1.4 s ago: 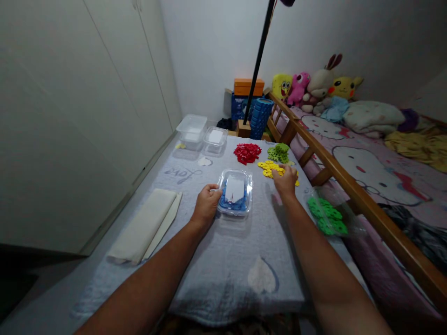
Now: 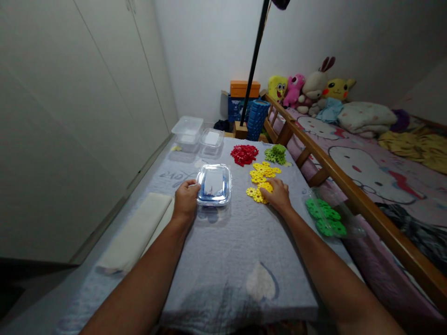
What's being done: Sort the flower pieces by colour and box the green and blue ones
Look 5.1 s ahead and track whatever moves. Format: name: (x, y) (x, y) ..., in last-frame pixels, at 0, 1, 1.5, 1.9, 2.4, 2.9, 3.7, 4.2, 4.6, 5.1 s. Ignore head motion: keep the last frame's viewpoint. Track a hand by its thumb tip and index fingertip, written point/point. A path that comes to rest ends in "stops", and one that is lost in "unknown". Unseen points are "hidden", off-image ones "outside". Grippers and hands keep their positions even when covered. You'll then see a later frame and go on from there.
clear plastic box of blue flower pieces: (214, 185) (210, 184) (211, 184) (210, 184) (211, 184) (211, 184) (243, 170) (270, 177) (270, 176) (273, 170)
pile of yellow flower pieces: (263, 182) (251, 205) (250, 207) (250, 204) (247, 207) stops
left hand: (202, 185)/(199, 182) (199, 184)/(196, 181) (199, 184)/(196, 182) (199, 183)/(196, 181) (198, 184)/(195, 182) (197, 183)/(198, 183) (207, 186)/(207, 179) (211, 190)/(210, 183) stops
right hand: (262, 188)/(265, 182) (252, 168)/(257, 164) (247, 185)/(247, 182) (265, 175)/(268, 172) (244, 191)/(242, 185) (236, 185)/(234, 182) (253, 170)/(255, 163) (279, 176)/(282, 171) (278, 175)/(278, 170) (260, 182)/(255, 179)

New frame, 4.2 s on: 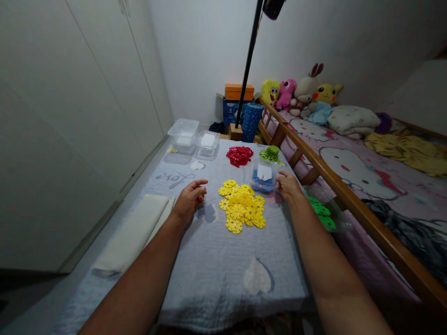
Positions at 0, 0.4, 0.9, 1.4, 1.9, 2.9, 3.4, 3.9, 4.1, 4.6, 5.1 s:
clear plastic box of blue flower pieces: (265, 177) (264, 176) (267, 170) (284, 174) (290, 175) (296, 176) stops
right hand: (273, 176)/(276, 171) (272, 175)/(272, 170) (255, 182)/(250, 179) (272, 179)/(269, 176) (283, 176)/(278, 173) (293, 179)/(288, 179) (292, 180)/(287, 180) (297, 188)/(305, 175) (294, 191)/(304, 176) (293, 193)/(301, 176) (252, 198)/(254, 186)

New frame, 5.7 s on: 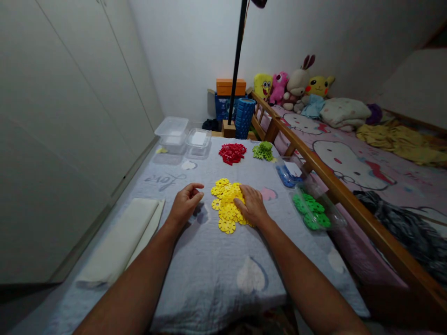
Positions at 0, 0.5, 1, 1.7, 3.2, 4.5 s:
empty clear plastic box with white label: (199, 141) (199, 141) (199, 141) (199, 141) (199, 141) (197, 158)
left hand: (204, 193)/(204, 189) (203, 193)/(203, 189) (212, 201)/(211, 189) (223, 236)/(219, 192) (226, 178)/(228, 169) (200, 181)/(203, 177)
right hand: (236, 199)/(237, 187) (254, 187)/(254, 181) (235, 199)/(236, 186) (232, 190)/(231, 185) (241, 182)/(237, 185) (238, 185)/(233, 184)

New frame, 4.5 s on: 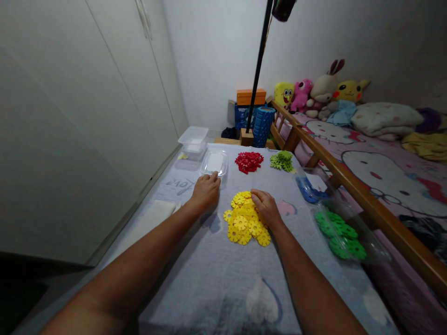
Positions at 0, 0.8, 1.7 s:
empty clear plastic box with white label: (214, 166) (212, 186) (214, 185)
left hand: (215, 188)/(218, 184) (245, 248)/(244, 217) (204, 193)/(197, 184)
right hand: (253, 195)/(248, 194) (251, 198)/(247, 196) (239, 193)/(237, 186)

